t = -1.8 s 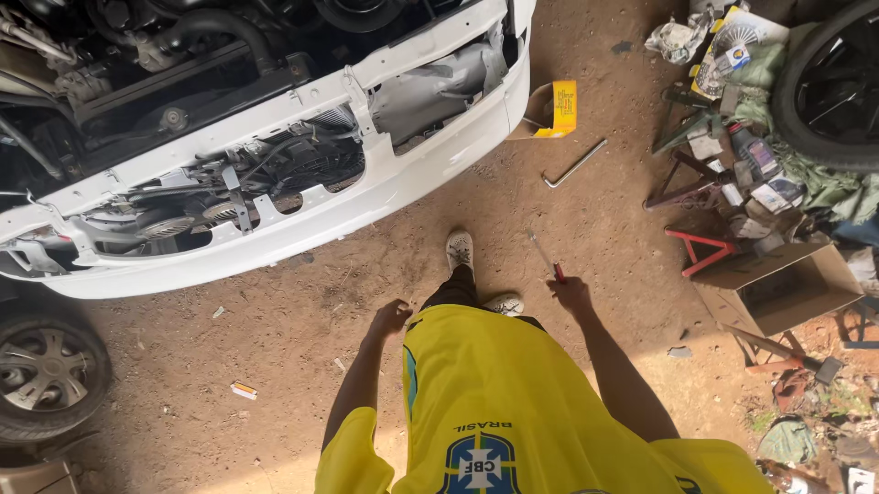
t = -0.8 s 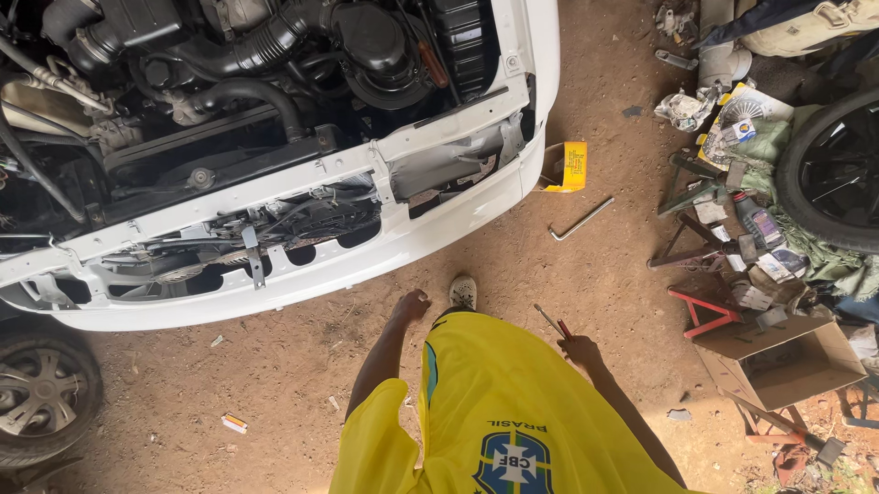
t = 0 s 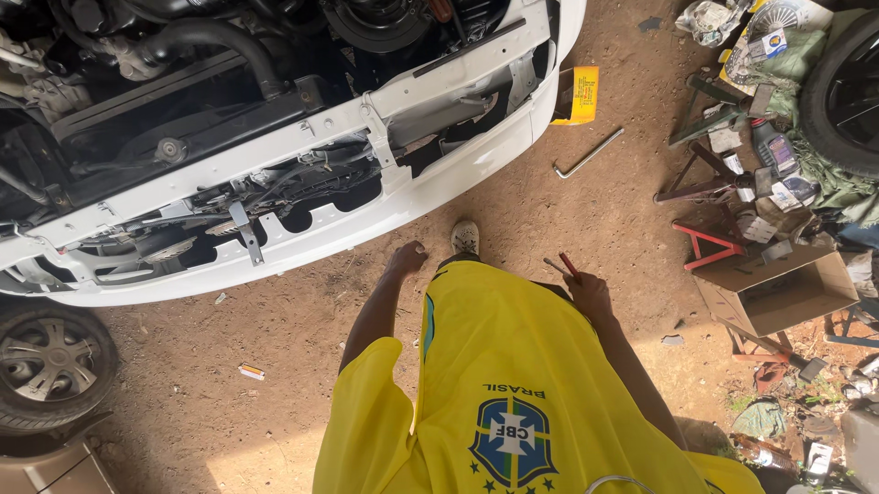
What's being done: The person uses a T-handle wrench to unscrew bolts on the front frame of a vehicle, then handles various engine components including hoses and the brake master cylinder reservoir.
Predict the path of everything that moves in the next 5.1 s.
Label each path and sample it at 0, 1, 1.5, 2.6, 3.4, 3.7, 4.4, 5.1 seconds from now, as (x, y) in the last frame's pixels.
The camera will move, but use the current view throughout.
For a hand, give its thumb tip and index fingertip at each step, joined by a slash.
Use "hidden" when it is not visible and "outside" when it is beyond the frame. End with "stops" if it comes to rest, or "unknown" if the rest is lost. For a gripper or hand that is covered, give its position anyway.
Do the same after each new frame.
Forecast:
red T-handle socket wrench: (564, 270) (612, 213) (601, 178) (502, 116) (502, 1) outside (430, 19) (404, 47)
left hand: (431, 252)/(425, 247) (465, 303)/(457, 301) (489, 304)/(479, 303) (405, 238)/(405, 232) (450, 94)/(453, 84) (450, 80)/(452, 70) (395, 77)/(437, 65) (390, 96)/(392, 97)
right hand: (563, 274)/(571, 285) (628, 218)/(622, 214) (645, 179)/(629, 177) (559, 155)/(545, 151) (536, 70)/(519, 58) (524, 58)/(500, 43) (472, 76)/(447, 61) (474, 88)/(466, 55)

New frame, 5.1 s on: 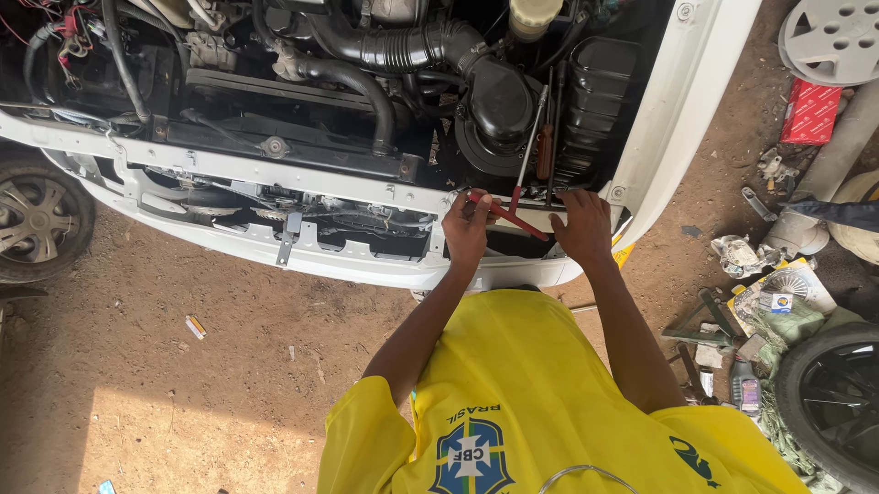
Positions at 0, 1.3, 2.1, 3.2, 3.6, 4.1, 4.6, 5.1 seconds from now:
red T-handle socket wrench: (522, 176) (522, 170) (526, 163) (467, 191) stops
black T-handle socket wrench: (554, 154) (566, 146) (602, 164) (466, 217) (404, 223) (420, 133) outside outside
left hand: (487, 196)/(488, 196) (485, 202)/(486, 202) (484, 208)/(478, 209) (355, 245)/(335, 227) (333, 214)/(324, 193) (325, 221)/(319, 200) (330, 237)/(328, 188) (323, 236)/(333, 199)
right hand: (553, 218)/(561, 193) (579, 194)/(570, 178) (610, 202)/(607, 191) (437, 242)/(447, 235) (334, 245)/(339, 236) (333, 134)/(351, 135) outside outside

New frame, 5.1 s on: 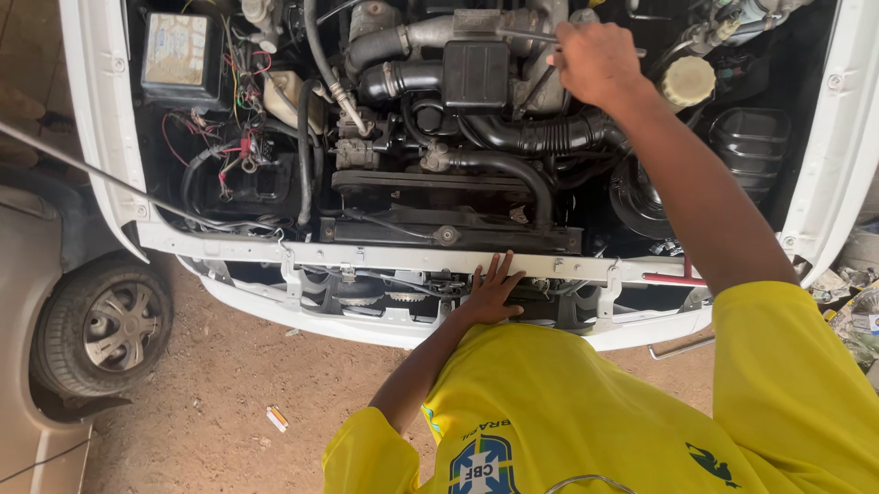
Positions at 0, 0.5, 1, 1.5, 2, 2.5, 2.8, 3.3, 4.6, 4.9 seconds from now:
black T-handle socket wrench: (547, 58) (538, 73) (538, 72) (552, 59) (549, 58) (542, 58) (547, 64) (547, 67) stops
left hand: (520, 312)/(522, 274) (534, 109)/(516, 71) (544, 104)/(537, 89) (549, 97)/(544, 79) (544, 96)/(541, 78) (541, 98)/(536, 80) (544, 102)/(539, 84) (548, 95)/(542, 88) (551, 96)/(549, 106) (538, 85)/(548, 72)
right hand: (552, 60)/(567, 46) (541, 74)/(546, 61) (547, 46)/(603, 39) (549, 37)/(579, 26) (546, 35)/(578, 26) (540, 35)/(573, 23) (545, 33)/(579, 22) (546, 36)/(580, 26) (542, 39)/(581, 29) (545, 42)/(588, 34)

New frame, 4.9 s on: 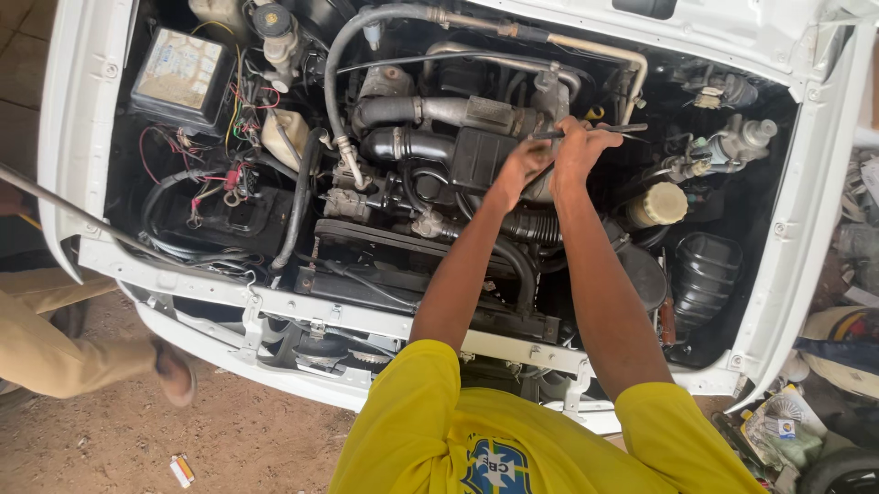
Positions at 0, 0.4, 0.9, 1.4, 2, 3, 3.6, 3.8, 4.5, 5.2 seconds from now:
black T-handle socket wrench: (556, 144) (565, 133) (581, 128) (581, 112) (541, 122) (555, 123) (580, 115) (570, 130) (532, 150) (542, 154)
left hand: (543, 154)/(551, 143) (622, 106)/(606, 112) (626, 119)/(615, 134) (598, 110)/(560, 111) (550, 123)/(520, 122) (565, 123)/(526, 133) (585, 116)/(551, 127) (579, 135)/(542, 146) (539, 176)/(520, 188) (542, 169)/(541, 162)
right hand: (561, 120)/(598, 121) (558, 116)/(589, 117) (557, 117)/(593, 115) (578, 103)/(596, 105) (552, 91)/(565, 116) (574, 91)/(581, 115) (601, 82)/(603, 100) (596, 96)/(597, 114) (538, 116)/(548, 116) (537, 157)/(527, 123)

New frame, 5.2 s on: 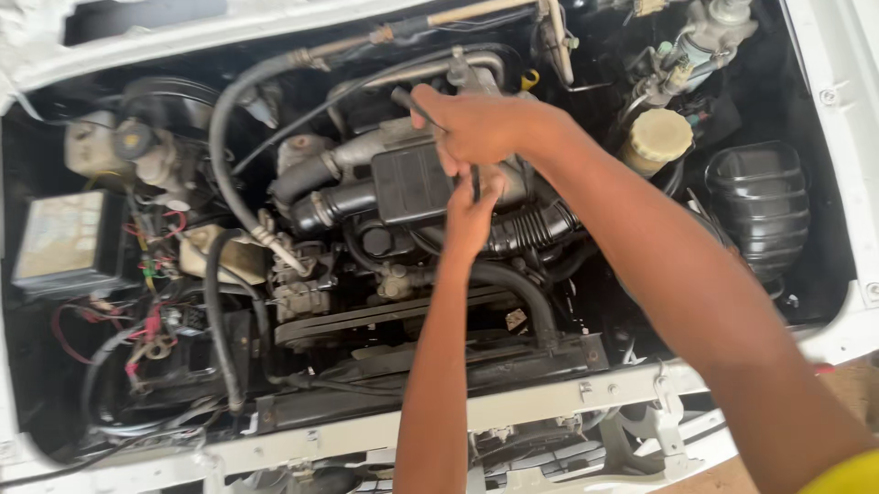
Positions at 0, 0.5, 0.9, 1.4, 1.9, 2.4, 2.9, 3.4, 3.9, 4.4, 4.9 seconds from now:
black T-handle socket wrench: (470, 158) (513, 128) (487, 139) (496, 150) (489, 140) (510, 152) (497, 147) (507, 157) (518, 172) (486, 159) (502, 183)
left hand: (484, 179)/(483, 174) (506, 201)/(491, 184) (497, 209)/(491, 205) (499, 205)/(495, 208) (498, 204)/(495, 204) (503, 206)/(496, 215) (497, 206)/(491, 209) (500, 206)/(493, 210) (506, 210)/(500, 213) (497, 210)/(494, 213) (500, 216)/(492, 212)
right hand: (455, 154)/(427, 122) (426, 142)/(449, 143) (494, 167)/(481, 77) (499, 95)/(512, 77) (502, 122)/(505, 88) (517, 95)/(528, 86) (509, 102)/(515, 98) (508, 116)/(508, 112) (535, 146)/(546, 122) (485, 120)/(540, 117) (514, 168)/(502, 167)

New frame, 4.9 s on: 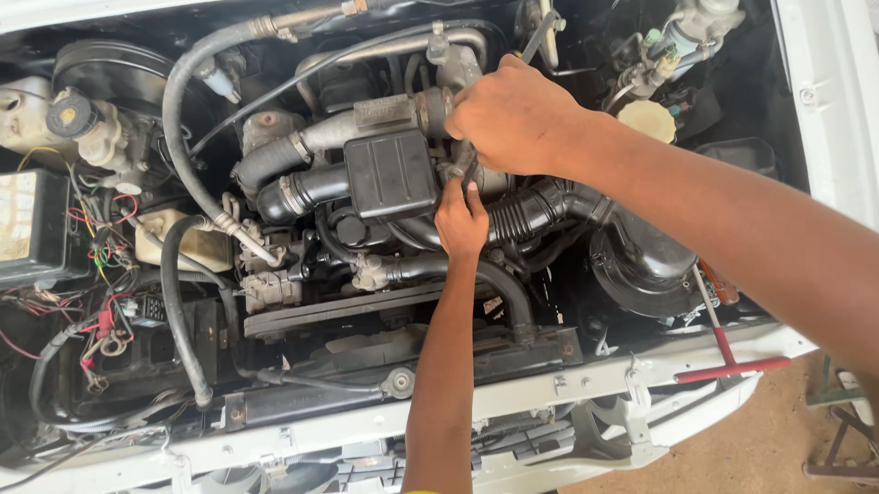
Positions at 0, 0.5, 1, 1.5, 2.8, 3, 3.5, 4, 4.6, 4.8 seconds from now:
black T-handle socket wrench: (474, 151) (443, 132) (457, 133) (444, 100) hidden hidden hidden (428, 139) (453, 117) (460, 99)
small dark bolt: hidden (445, 243) outside (387, 439) hidden hidden hidden hidden hidden hidden
left hand: (470, 183)/(461, 177) (469, 256)/(461, 232) outside (394, 425)/(400, 416) (456, 141)/(443, 116) (470, 134)/(466, 134) (462, 130)/(455, 135) (465, 158)/(460, 139) (457, 150)/(448, 135) (467, 148)/(462, 138)
right hand: (490, 143)/(475, 140) (465, 131)/(440, 119) (495, 112)/(433, 88) (510, 65)/(510, 61) (444, 105)/(444, 79) (436, 92)/(449, 87) (440, 99)/(439, 93) (423, 128)/(448, 98) (465, 97)/(445, 80) (469, 68)/(463, 23)

